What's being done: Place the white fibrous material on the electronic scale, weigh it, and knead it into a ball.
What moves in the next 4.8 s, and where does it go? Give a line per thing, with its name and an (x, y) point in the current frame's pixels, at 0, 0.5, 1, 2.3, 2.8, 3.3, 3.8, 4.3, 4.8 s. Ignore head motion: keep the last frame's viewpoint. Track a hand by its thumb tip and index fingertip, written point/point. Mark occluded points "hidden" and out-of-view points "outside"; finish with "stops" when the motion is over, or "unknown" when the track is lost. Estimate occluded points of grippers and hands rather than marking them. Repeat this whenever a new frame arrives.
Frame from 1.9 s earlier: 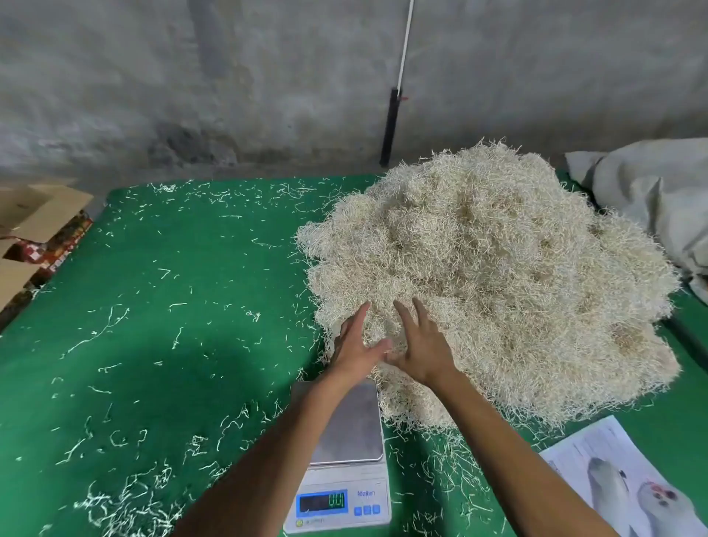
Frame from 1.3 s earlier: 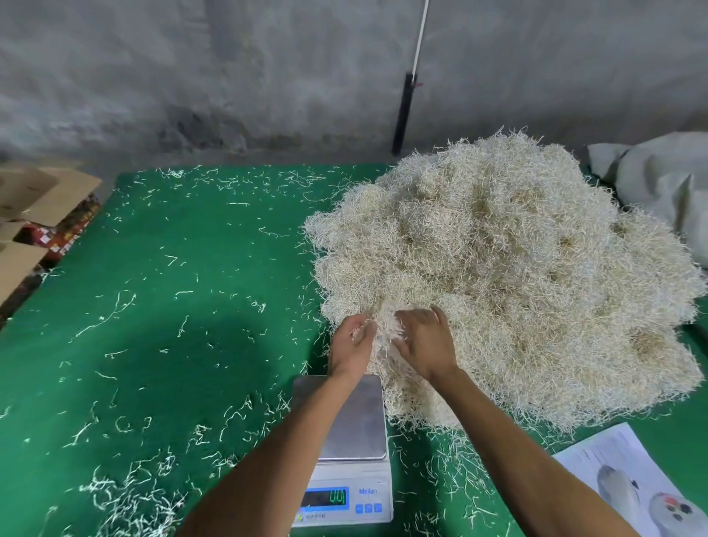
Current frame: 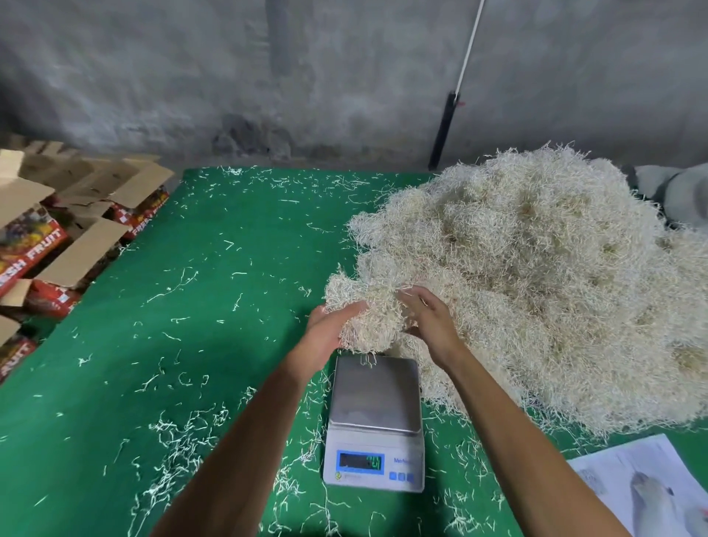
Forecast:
white fiber clump: (370, 314) (375, 379) (377, 381) (372, 379) (357, 346) (360, 304) (356, 292) (338, 284) (321, 277)
left hand: (369, 300)/(333, 304) (371, 357)/(338, 351) (339, 345)/(338, 350) (348, 349)/(345, 336) (355, 324)/(345, 316) (352, 287)/(371, 290) (350, 265)/(377, 268) (333, 278)/(347, 255) (300, 262)/(322, 270)
right hand: (397, 290)/(396, 287) (381, 365)/(396, 353) (408, 326)/(413, 342) (368, 380)/(386, 342) (359, 345)/(364, 320) (367, 299)/(365, 277) (361, 293)/(348, 272) (334, 289)/(322, 270) (324, 272)/(328, 245)

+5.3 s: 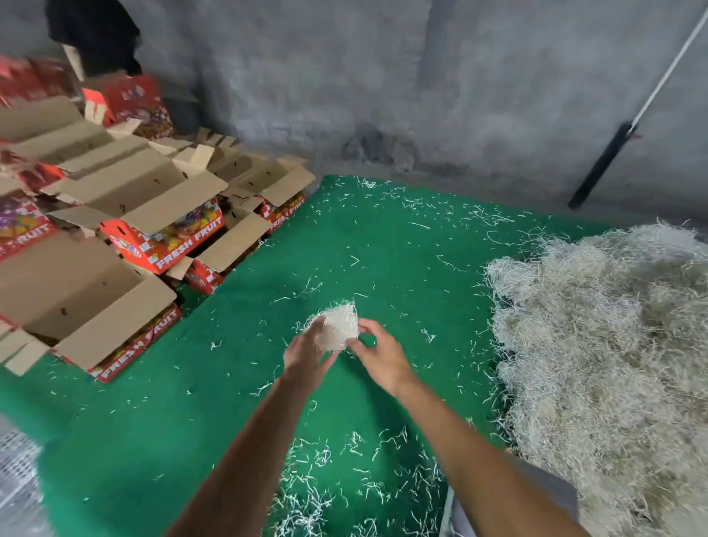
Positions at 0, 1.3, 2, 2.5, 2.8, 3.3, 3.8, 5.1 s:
white fiber clump: (335, 327) (307, 329) stops
white fiber clump: hidden hidden hidden (695, 430) (653, 412) (589, 427) (536, 497) (531, 515)
left hand: (325, 320)/(325, 326) (522, 433)/(506, 420) (707, 505)/(664, 463) (676, 428)/(636, 412) (677, 406)/(591, 377) (598, 408)/(517, 375) (523, 477)/(478, 447) (498, 478)/(465, 453)
right hand: (348, 342)/(353, 323) (589, 437)/(602, 415) (657, 523)/(687, 481) outside (707, 385)/outside (623, 414)/(653, 414) (586, 462)/(575, 466) (588, 504)/(614, 497)

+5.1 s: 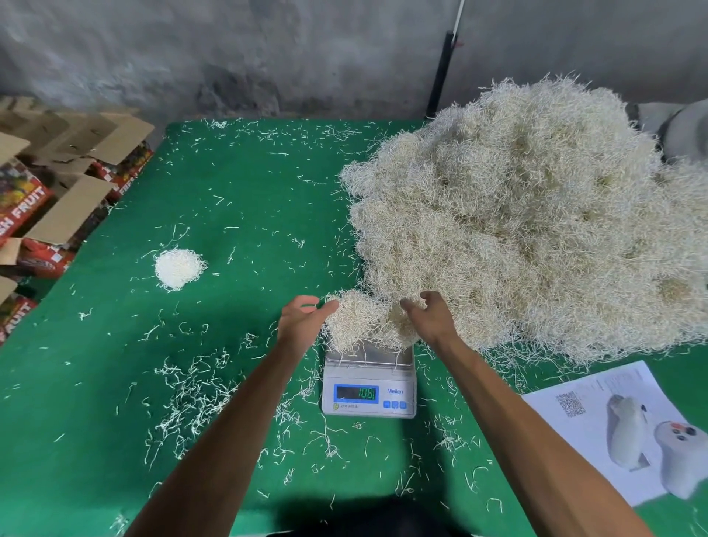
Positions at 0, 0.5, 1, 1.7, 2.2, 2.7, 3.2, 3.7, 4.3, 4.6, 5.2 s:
white fiber clump: (368, 321) (368, 321) (367, 321) (372, 309) (355, 282) (366, 262) (339, 250) (350, 241) (332, 246) (347, 244) (291, 257)
left hand: (337, 302)/(320, 301) (339, 300)/(319, 300) (347, 296)/(315, 282) (363, 275)/(377, 294) (365, 252)/(335, 260) (348, 241)/(386, 262) (352, 242)/(370, 244) (360, 245)/(372, 234) (327, 234)/(352, 235) (347, 227)/(368, 227) (344, 237)/(340, 202)
right hand: (402, 299)/(423, 293) (403, 298)/(425, 293) (396, 309)/(423, 296) (377, 269)/(383, 274) (366, 269)/(374, 249) (360, 230)/(365, 226) (340, 234)/(339, 221) (332, 215)/(342, 195) (343, 245)/(322, 214) (341, 219)/(332, 199) (309, 243)/(294, 225)

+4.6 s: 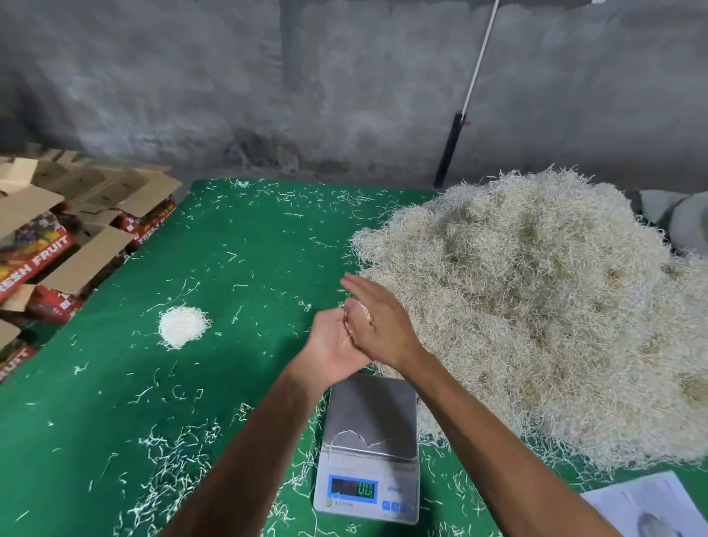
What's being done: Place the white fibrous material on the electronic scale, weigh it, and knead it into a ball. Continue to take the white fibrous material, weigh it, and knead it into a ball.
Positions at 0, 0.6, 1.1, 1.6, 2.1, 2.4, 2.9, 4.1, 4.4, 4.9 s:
white fiber clump: (354, 321) (298, 328) (254, 334) (173, 365) (188, 361) stops
white fiber clump: hidden hidden hidden hidden hidden hidden (528, 264) (493, 157) (426, 228) (377, 384)
left hand: (356, 310)/(377, 311) (352, 318)/(350, 286) (259, 334)/(250, 328) (128, 337)/(138, 355) (217, 296)/(247, 300) (359, 284)/(365, 288) (524, 274)/(512, 259) (466, 148)/(465, 178) (409, 213)/(399, 212) (368, 356)/(346, 350)
right hand: (350, 303)/(343, 281) (317, 329)/(303, 307) (250, 336)/(262, 306) (168, 336)/(184, 320) (245, 313)/(264, 288) (384, 299)/(404, 276) (531, 279)/(551, 263) (520, 142)/(520, 139) (462, 204)/(441, 224) (391, 352)/(415, 345)

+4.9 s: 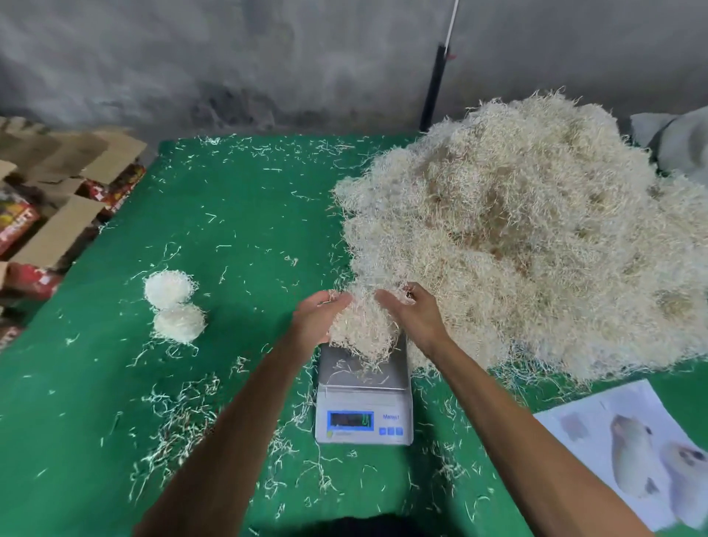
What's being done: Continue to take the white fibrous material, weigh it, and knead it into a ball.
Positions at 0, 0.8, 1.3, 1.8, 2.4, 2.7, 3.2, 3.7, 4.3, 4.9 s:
white fiber clump: (365, 323) (363, 344) (363, 344) (363, 344) (378, 345) (388, 309) (398, 236) (398, 240) (417, 196) (426, 214)
left hand: (354, 297)/(333, 295) (350, 317)/(334, 314) (349, 319)/(332, 317) (348, 319)/(330, 319) (380, 296)/(367, 301) (387, 280)/(372, 287) (419, 229)/(380, 227) (419, 237)/(386, 233) (438, 194)/(402, 180) (409, 179)/(383, 173)
right hand: (376, 290)/(401, 284) (383, 307)/(403, 301) (379, 310)/(400, 301) (377, 308)/(398, 298) (375, 314)/(379, 312) (412, 269)/(402, 265) (471, 233)/(481, 236) (459, 241)/(456, 247) (443, 165)/(440, 168) (452, 216)/(458, 206)

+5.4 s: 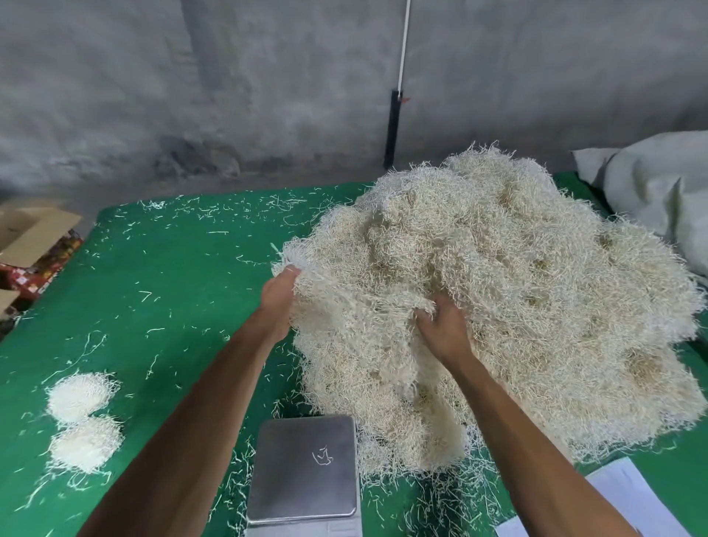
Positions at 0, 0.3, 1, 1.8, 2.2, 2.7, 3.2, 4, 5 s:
white fiber clump: (337, 304) (362, 314) (321, 303) (359, 319) (352, 338) (306, 301) (306, 309) (298, 436) (291, 467)
left hand: (302, 270)/(304, 279) (382, 300)/(335, 291) (319, 295)/(318, 294) (370, 332)/(343, 318) (357, 312)/(337, 312) (280, 286)/(302, 268) (299, 288)/(300, 287) (284, 432)/(281, 406) (254, 447)/(244, 430)
right hand: (417, 308)/(432, 290) (407, 294)/(418, 279) (400, 303)/(407, 279) (394, 318)/(386, 307) (401, 322)/(395, 312) (418, 321)/(433, 307) (358, 307)/(367, 308) (314, 423)/(320, 407) (331, 430)/(326, 448)

